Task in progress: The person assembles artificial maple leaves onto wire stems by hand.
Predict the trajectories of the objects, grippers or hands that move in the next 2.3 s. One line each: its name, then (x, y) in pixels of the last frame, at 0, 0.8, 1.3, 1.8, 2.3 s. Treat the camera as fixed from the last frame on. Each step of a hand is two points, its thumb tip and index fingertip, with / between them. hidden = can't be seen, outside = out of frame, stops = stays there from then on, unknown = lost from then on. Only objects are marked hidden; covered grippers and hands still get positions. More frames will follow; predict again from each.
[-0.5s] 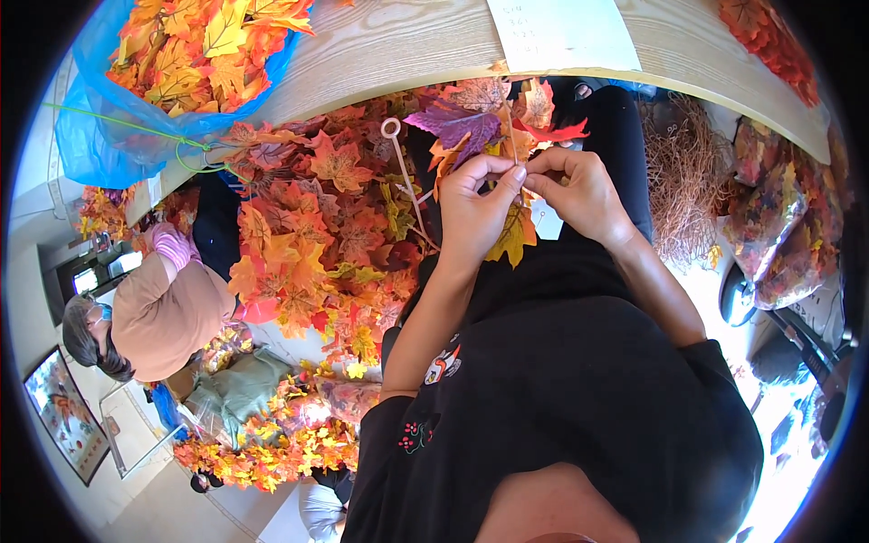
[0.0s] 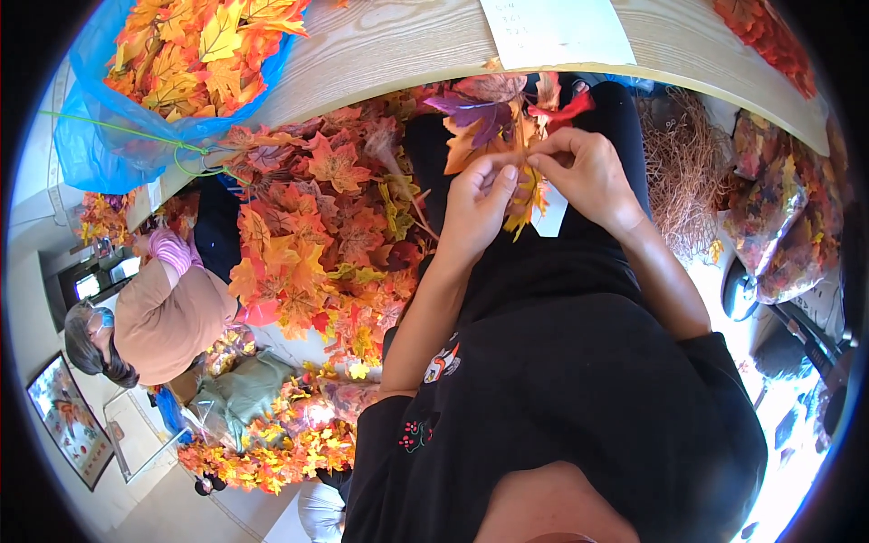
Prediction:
artificial maple leaf branch: (500, 133) (531, 160) (541, 142) (524, 139) (508, 124)
orange artificial maple leaf: hidden hidden hidden outside (521, 195)
left hand: (517, 170)/(524, 168) (536, 206)/(542, 199) (497, 167)/(511, 162) (484, 156)/(493, 147) (509, 146)/(516, 140)

